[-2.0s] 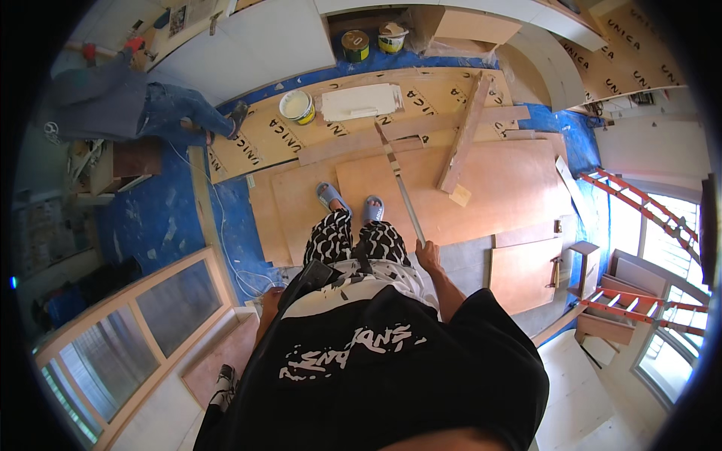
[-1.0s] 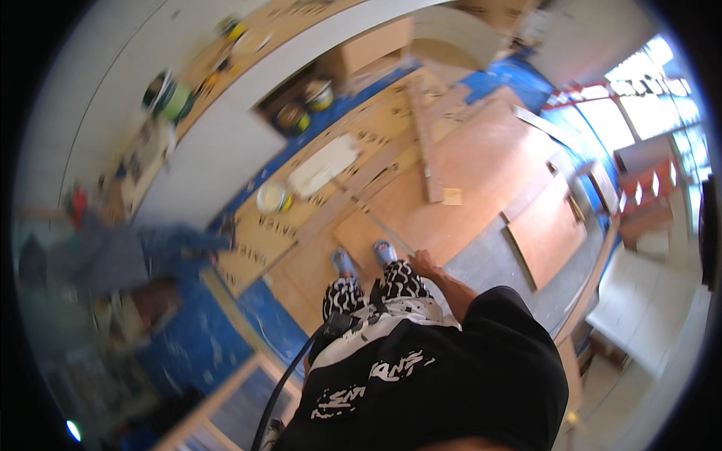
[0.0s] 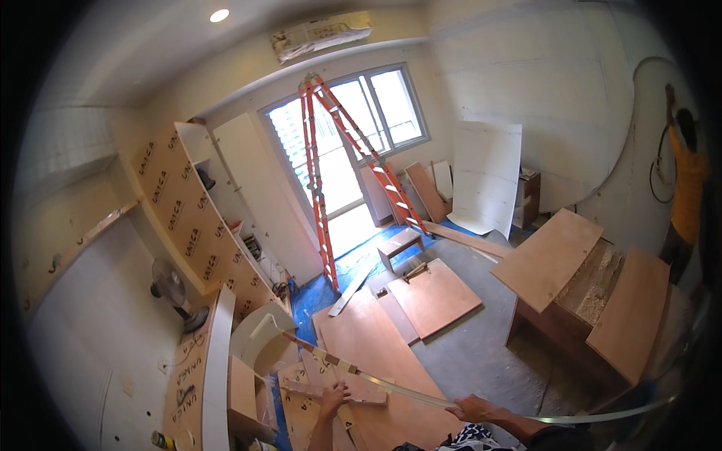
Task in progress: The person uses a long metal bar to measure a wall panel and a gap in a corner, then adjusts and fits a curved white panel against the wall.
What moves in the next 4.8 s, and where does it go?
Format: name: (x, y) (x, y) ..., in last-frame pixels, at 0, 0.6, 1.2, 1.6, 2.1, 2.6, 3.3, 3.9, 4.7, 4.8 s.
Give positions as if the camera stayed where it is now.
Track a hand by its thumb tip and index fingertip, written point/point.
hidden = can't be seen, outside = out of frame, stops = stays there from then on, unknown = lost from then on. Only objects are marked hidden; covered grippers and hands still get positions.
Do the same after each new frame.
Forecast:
long metal pole with paint roller: (412, 395) (458, 285) (485, 214) (461, 165) (452, 129) (448, 116) (435, 107) (446, 92) (457, 106) (456, 102)
left hand: (342, 380)/(344, 383) (448, 268)/(441, 264) (470, 175)/(470, 171) (454, 141)/(454, 137) (452, 118)/(448, 115) (440, 96)/(439, 96) (430, 97)/(426, 96) (436, 187)/(430, 192) (454, 165)/(450, 169) (455, 199)/(450, 204)
right hand: (446, 411)/(457, 410) (498, 351)/(506, 348) (503, 287)/(507, 284) (480, 249)/(485, 251) (468, 177)/(470, 181) (470, 169)/(472, 168) (454, 143)/(452, 138) (454, 108)/(452, 104) (475, 132)/(474, 128) (475, 127)/(473, 123)

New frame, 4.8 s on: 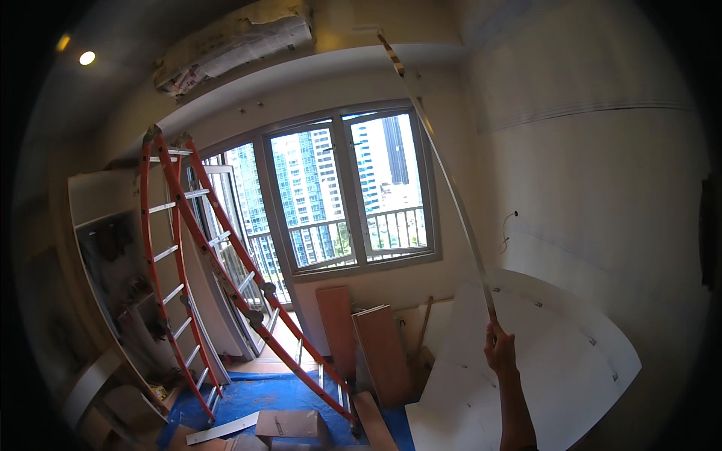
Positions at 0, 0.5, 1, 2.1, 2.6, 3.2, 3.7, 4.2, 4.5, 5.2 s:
long metal pole with paint roller: (459, 209) (492, 179) (523, 246) (534, 224) (541, 237) (546, 157) (552, 173) (550, 167) (538, 129) (541, 163)
left hand: outside outside (536, 256)/(521, 253) (494, 337)/(484, 335) (556, 260)/(535, 254) (508, 322)/(491, 317) (515, 312)/(502, 306) (426, 410)/(415, 410) (427, 419)/(416, 417) (423, 436)/(412, 437)
right hand: (490, 325)/(493, 305) (512, 233)/(511, 216) (542, 359)/(547, 338) (556, 319)/(558, 298) (558, 347)/(563, 327) (558, 196)/(555, 182) (572, 228)/(569, 213) (577, 236)/(574, 221) (557, 170)/(554, 158) (554, 203)/(552, 189)

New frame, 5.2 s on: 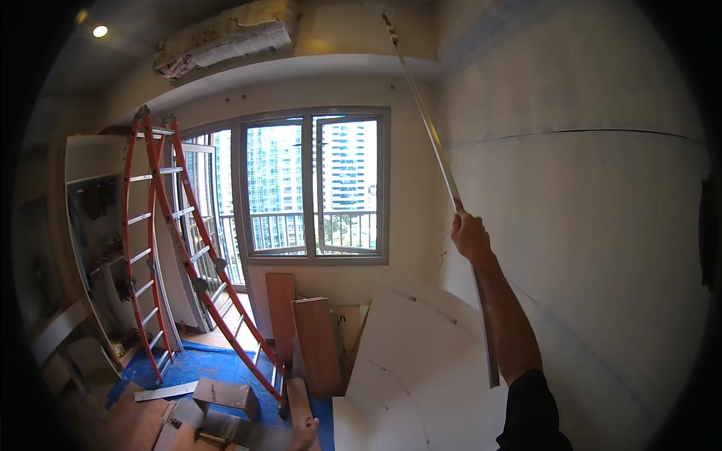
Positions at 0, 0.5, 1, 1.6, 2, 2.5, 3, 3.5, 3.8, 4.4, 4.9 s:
long metal pole with paint roller: (447, 175) (443, 217) (437, 218) (419, 147) (419, 234) (399, 156) (389, 135) (397, 243) (385, 152) (378, 181) (371, 207)
left hand: (315, 419)/(308, 418) (297, 431)/(293, 427) (294, 446)/(289, 441) outside outside outside outside outside outside outside outside
right hand: (455, 217)/(459, 202) (458, 279)/(461, 260) (451, 284)/(455, 263) (427, 184)/(430, 168) (432, 305)/(438, 282) (408, 192)/(412, 175) (401, 181)/(405, 165) (416, 333)/(421, 309) (396, 189)/(400, 172) (398, 248)/(403, 228) (389, 281)/(395, 258)

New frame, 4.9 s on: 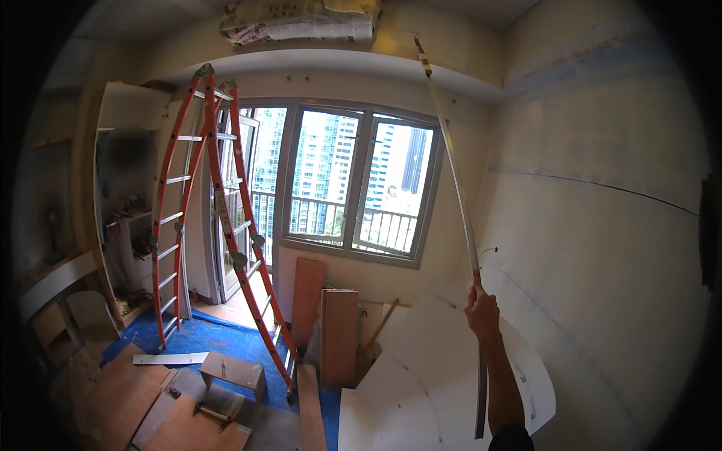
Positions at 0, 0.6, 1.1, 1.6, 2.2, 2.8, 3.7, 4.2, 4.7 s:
long metal pole with paint roller: (467, 223) (458, 197) (454, 151) (430, 185) (422, 166) (417, 160) (383, 221) (382, 239) (386, 215)
right hand: (472, 288)/(478, 270) (465, 254)/(470, 236) (457, 186)/(462, 172) (431, 235)/(438, 215) (420, 209)/(427, 192) (412, 201)/(421, 178) (374, 288)/(384, 265) (376, 320)/(386, 288) (379, 295)/(389, 264)

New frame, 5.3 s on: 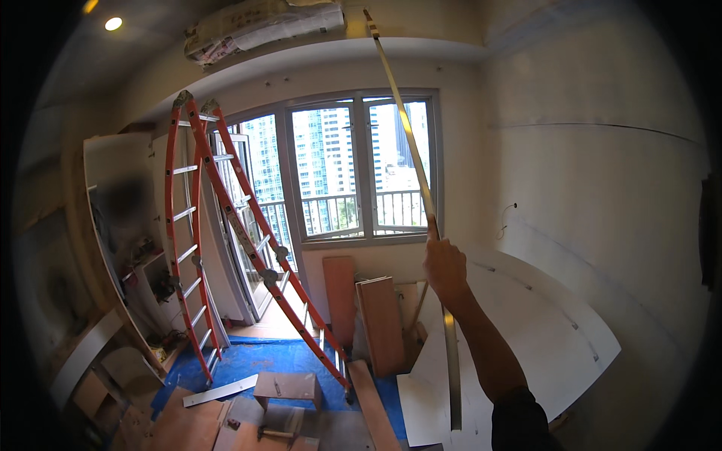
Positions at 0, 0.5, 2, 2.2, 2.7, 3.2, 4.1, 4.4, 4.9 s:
long metal pole with paint roller: (423, 186) (429, 240) (427, 217) (425, 227) (422, 229) (420, 211) (425, 195) (428, 194) (424, 232)
left hand: outside (383, 280)/(380, 271) (435, 241)/(428, 234) (433, 254)/(427, 246) (431, 254)/(425, 245) (427, 234)/(420, 226) (428, 206)/(428, 205) (428, 201)/(431, 209) (437, 257)/(433, 251)
right hand: (433, 250)/(435, 217) (440, 331)/(445, 300) (445, 352)/(446, 332) (443, 365)/(445, 345) (440, 369)/(440, 349) (436, 354)/(438, 333) (443, 338)/(446, 310) (443, 337)/(447, 308) (440, 391)/(439, 375)

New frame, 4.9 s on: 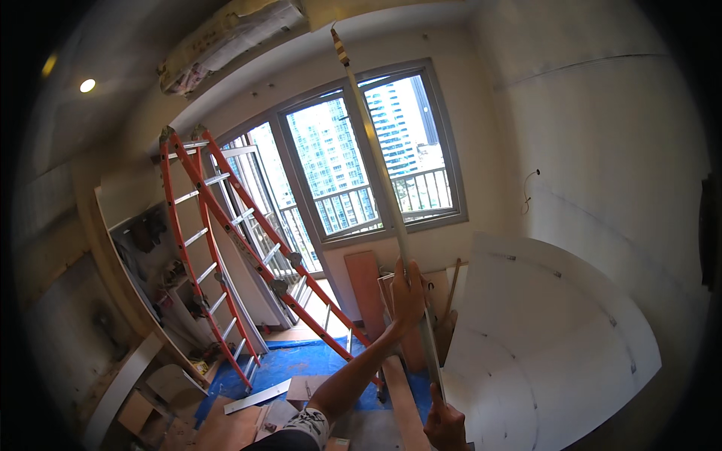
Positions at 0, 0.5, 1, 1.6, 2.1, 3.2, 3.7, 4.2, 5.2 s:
long metal pole with paint roller: (400, 231) (435, 236) (435, 239) (445, 231) (454, 249) (463, 299) (480, 266) (479, 227) (480, 227)
left hand: (415, 263)/(415, 254) (451, 277)/(444, 265) (457, 298)/(449, 285) (396, 305)/(383, 290) (345, 402)/(336, 396) (419, 376)/(411, 359) (503, 313)/(498, 302) (490, 252)/(485, 242) (485, 241)/(477, 228)
right hand: (433, 416)/(432, 398) (450, 421)/(450, 419) (456, 433)/(456, 429) (461, 332)/(464, 307) (476, 367)/(479, 344) (476, 422)/(483, 401) (499, 433)/(506, 414) (502, 383)/(507, 361) (504, 376)/(508, 357)

